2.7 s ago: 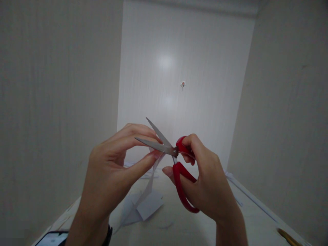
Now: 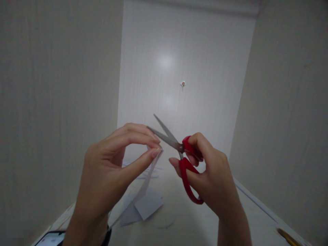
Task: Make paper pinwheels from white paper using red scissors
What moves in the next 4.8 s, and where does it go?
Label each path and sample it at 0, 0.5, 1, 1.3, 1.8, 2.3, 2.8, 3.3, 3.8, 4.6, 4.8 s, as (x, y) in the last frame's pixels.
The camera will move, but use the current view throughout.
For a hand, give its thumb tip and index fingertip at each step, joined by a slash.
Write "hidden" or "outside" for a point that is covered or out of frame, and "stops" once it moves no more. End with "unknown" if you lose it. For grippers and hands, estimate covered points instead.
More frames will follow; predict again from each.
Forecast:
red-handled scissors: (181, 148) (192, 140) (198, 137) (189, 140) (192, 137) (193, 138) (192, 138) (190, 140) (191, 141) (201, 146) (198, 144)
white paper square with diagonal slits: (147, 182) (155, 171) (161, 193) (162, 185) (168, 181) (166, 184) (168, 186) (169, 184) (169, 186) (149, 164) (150, 161)
left hand: (159, 148)/(165, 149) (160, 146)/(165, 151) (164, 146)/(168, 146) (164, 149)/(173, 149) (165, 150)/(175, 149) (168, 149)/(176, 153) (166, 151)/(172, 154) (168, 150)/(171, 158) (165, 152)/(169, 159) (136, 138)/(136, 133) (139, 135)/(139, 132)
right hand: (171, 159)/(186, 156) (158, 160)/(175, 144) (169, 152)/(181, 144) (165, 160)/(173, 143) (167, 151)/(177, 143) (166, 153)/(177, 147) (165, 151)/(176, 148) (165, 160)/(176, 149) (167, 159)/(177, 149) (174, 167)/(189, 155) (172, 159)/(183, 154)

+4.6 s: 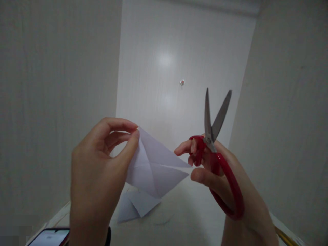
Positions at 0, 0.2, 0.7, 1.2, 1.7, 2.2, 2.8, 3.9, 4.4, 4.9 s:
red-handled scissors: (211, 145) (206, 142) (194, 144) (200, 142) (204, 140) (210, 135) (217, 131) (218, 132) (223, 134) (225, 135)
white paper square with diagonal slits: (151, 164) (152, 161) (167, 180) (173, 180) (170, 181) (167, 190) (169, 190) (168, 193) (171, 186) (170, 176)
left hand: (137, 135)/(137, 130) (141, 132)/(140, 129) (157, 144)/(163, 140) (168, 152)/(172, 156) (170, 151)/(176, 159) (174, 155)/(180, 165) (170, 151)/(179, 162) (168, 154)/(174, 164) (169, 153)/(171, 163) (169, 149)/(173, 154)
right hand: (181, 168)/(195, 155) (177, 159)/(190, 153) (179, 158)/(185, 146) (175, 155)/(184, 142) (178, 154)/(187, 141) (178, 151)/(189, 141) (174, 151)/(192, 142) (175, 148)/(196, 141) (176, 152)/(197, 143) (180, 150)/(197, 141)

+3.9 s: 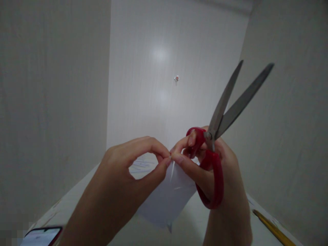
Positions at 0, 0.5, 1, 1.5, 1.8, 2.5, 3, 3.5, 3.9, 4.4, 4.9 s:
red-handled scissors: (210, 139) (214, 141) (216, 142) (220, 137) (228, 125) (227, 141) (235, 139) (237, 138) (234, 142) (229, 139) (216, 137)
white paper square with diagonal slits: (166, 195) (169, 188) (167, 179) (174, 165) (162, 195) (180, 227) (181, 223) (184, 216) (171, 199) (174, 194) (173, 198)
left hand: (165, 158)/(170, 167) (166, 157)/(168, 167) (166, 154)/(170, 159) (160, 154)/(165, 159) (169, 171)/(169, 173) (184, 177)/(171, 176) (178, 166)/(179, 173) (171, 161)/(177, 165) (174, 159)/(175, 164) (169, 160)/(173, 164) (170, 149)/(172, 154)
right hand: (171, 152)/(190, 146) (172, 157)/(191, 148) (176, 154)/(192, 147) (183, 154)/(193, 148) (212, 143)/(211, 136) (177, 189)/(199, 156) (176, 171)/(202, 151) (179, 150)/(202, 146) (175, 151)/(199, 150) (174, 152)/(195, 147) (188, 140)/(199, 144)

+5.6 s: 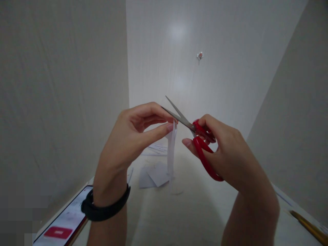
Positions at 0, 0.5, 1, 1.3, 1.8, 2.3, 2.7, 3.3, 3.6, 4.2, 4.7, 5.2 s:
red-handled scissors: (194, 131) (191, 133) (190, 131) (190, 130) (191, 132) (192, 132) (192, 134) (223, 118) (204, 125) (216, 118) (257, 113) hidden
white paper square with diagonal slits: (171, 150) (169, 161) (172, 163) (173, 162) (170, 167) (168, 166) (167, 167) (169, 164) (172, 165) (186, 173) (170, 154) hidden
left hand: (175, 126)/(179, 122) (172, 127)/(177, 125) (172, 127)/(177, 124) (172, 126)/(178, 127) (169, 127)/(177, 126) (172, 129)/(178, 127) (177, 127)/(182, 128) (176, 130)/(177, 131) (184, 134)/(185, 133) (190, 139)/(196, 140) (166, 120)/(166, 113) unknown
right hand: (186, 140)/(196, 138) (187, 144)/(198, 142) (188, 143)/(195, 139) (194, 144)/(196, 138) (196, 140)/(199, 142) (200, 141)/(203, 143) (199, 142)/(200, 143) (187, 135)/(202, 132) (178, 140)/(193, 129) (185, 136)/(200, 130) (224, 121)/(225, 128) unknown

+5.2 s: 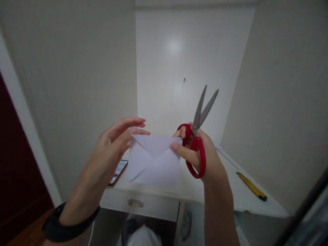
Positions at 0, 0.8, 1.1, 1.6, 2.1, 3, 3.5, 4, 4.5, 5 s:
red-handled scissors: (195, 131) (207, 176) (201, 183) (181, 180) (172, 189) (175, 191) (173, 192) (171, 201) (176, 196) (176, 198)
white paper square with diagonal slits: (155, 159) (168, 245) (177, 240) (162, 215) (156, 221) (159, 222) (155, 226) (155, 224) (156, 220) (158, 214)
left hand: (141, 128)/(146, 123) (176, 190)/(175, 203) (178, 205)/(177, 222) (163, 198)/(164, 208) (159, 206)/(159, 215) (160, 205)/(161, 214) (157, 207)/(159, 218) (157, 212)/(157, 215) (158, 211)/(157, 215) (156, 205)/(160, 207)
right hand: (168, 146)/(182, 139) (172, 196)/(193, 185) (176, 209)/(190, 199) (164, 203)/(174, 191) (158, 211)/(166, 197) (162, 207)/(168, 199) (161, 211)/(167, 201) (159, 212)/(164, 201) (159, 214)/(168, 204) (163, 205)/(168, 200)

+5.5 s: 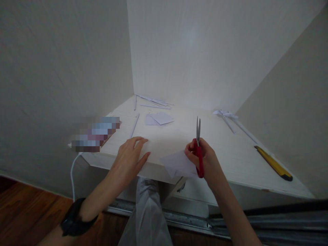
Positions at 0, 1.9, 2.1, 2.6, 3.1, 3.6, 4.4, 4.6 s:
smartphone in a red case: (96, 134) (104, 128) (103, 128) (106, 125) stops
left hand: (148, 152)/(148, 141) (108, 135)/(91, 118) (107, 135)/(91, 119) (112, 136)/(95, 117) (114, 137)/(99, 118) stops

